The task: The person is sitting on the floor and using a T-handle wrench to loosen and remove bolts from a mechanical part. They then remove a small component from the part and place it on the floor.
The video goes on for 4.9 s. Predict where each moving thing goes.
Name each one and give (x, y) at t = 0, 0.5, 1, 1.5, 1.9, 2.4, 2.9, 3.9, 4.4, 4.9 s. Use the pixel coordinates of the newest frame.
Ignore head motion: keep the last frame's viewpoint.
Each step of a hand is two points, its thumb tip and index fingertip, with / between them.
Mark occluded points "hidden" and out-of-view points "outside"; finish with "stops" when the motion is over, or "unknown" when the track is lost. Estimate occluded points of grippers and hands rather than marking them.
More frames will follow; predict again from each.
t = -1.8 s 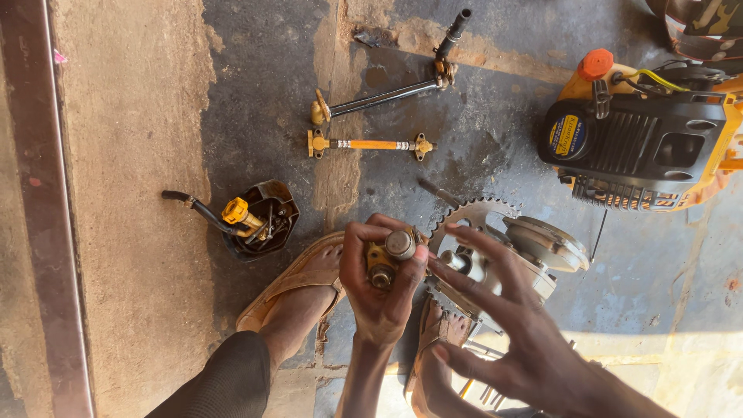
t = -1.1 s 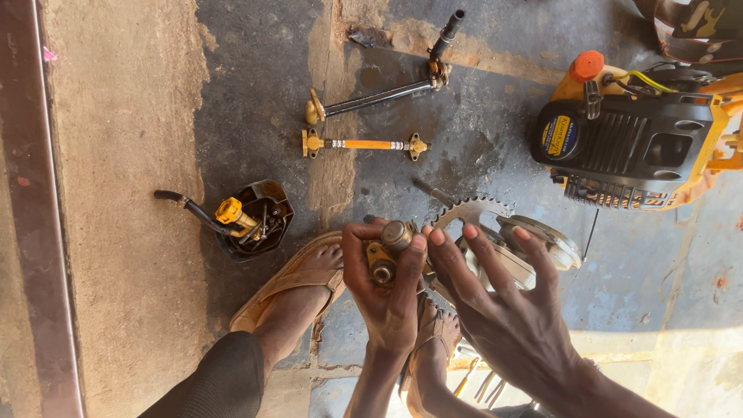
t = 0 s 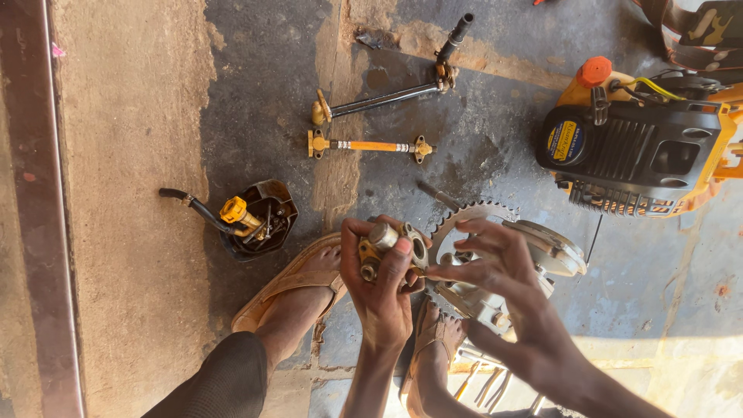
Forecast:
brass valve fitting with steel cap: (385, 250) (374, 244) (353, 196) (362, 196) (369, 197) (378, 197) stops
silver pump gearbox: (511, 269) (511, 269) (511, 269) (511, 269) (511, 269) (539, 316) (516, 303) (514, 293) (508, 288) (502, 285)
brass cylinder fitting with oval flange: hidden (531, 315) (531, 315) (531, 315) (531, 315) (538, 335) (533, 329) (528, 327) (526, 329) (591, 413)
left hand: (405, 241)/(387, 239) (389, 235)/(376, 233) (368, 185)/(357, 180) (391, 191)/(389, 155) (388, 202)/(397, 147) (576, 316)/(584, 253) (529, 315)/(567, 248) (533, 318)/(569, 244) (535, 323)/(575, 244) (530, 316)/(570, 243)
right hand: (453, 329)/(430, 269) (447, 340)/(413, 264) (503, 285)/(504, 223) (511, 285)/(511, 223) (587, 284)/(615, 217) (501, 336)/(527, 298) (497, 324)/(505, 309) (493, 320)/(500, 306) (494, 320)/(508, 297) (556, 403)/(554, 385)

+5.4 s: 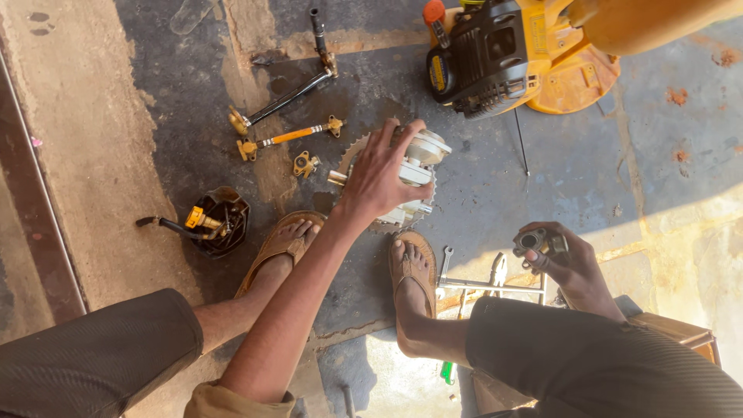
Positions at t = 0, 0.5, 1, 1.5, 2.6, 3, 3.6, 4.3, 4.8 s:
brass cylinder fitting with oval flange: (540, 243) (464, 254) (457, 248) (464, 247) (472, 270) (413, 304) (403, 301) (416, 297) (415, 295)
left hand: (433, 196)/(421, 120) (429, 191)/(421, 127) (432, 192)/(427, 127) (427, 195)/(422, 126) (462, 253)/(476, 248) (425, 309)/(435, 297) (423, 304)/(428, 282) (429, 302)/(431, 282) (432, 299)/(429, 293)
right hand: (526, 255)/(525, 234) (450, 268)/(452, 244) (449, 255)/(450, 234) (453, 252)/(458, 228) (463, 275)/(460, 248) (424, 250)/(434, 203) (410, 246)/(427, 202) (431, 236)/(444, 215) (416, 244)/(427, 208)

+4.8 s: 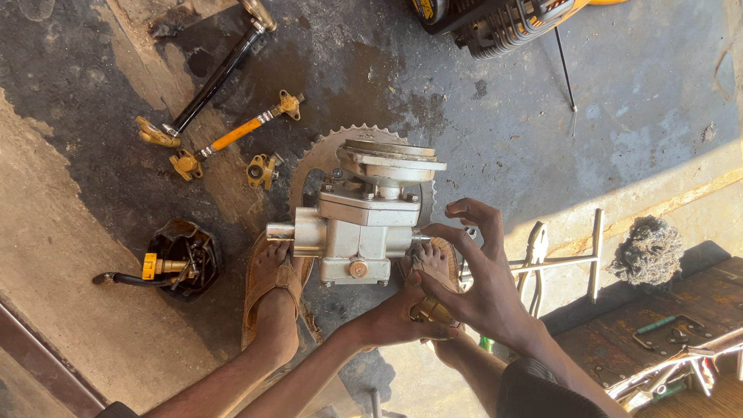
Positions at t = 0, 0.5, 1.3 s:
brass cylinder fitting with oval flange: (433, 311) (435, 317) outside
left hand: (453, 336)/(450, 312) (450, 342)/(445, 322) outside
right hand: (420, 281)/(428, 231) (423, 295)/(418, 262) outside

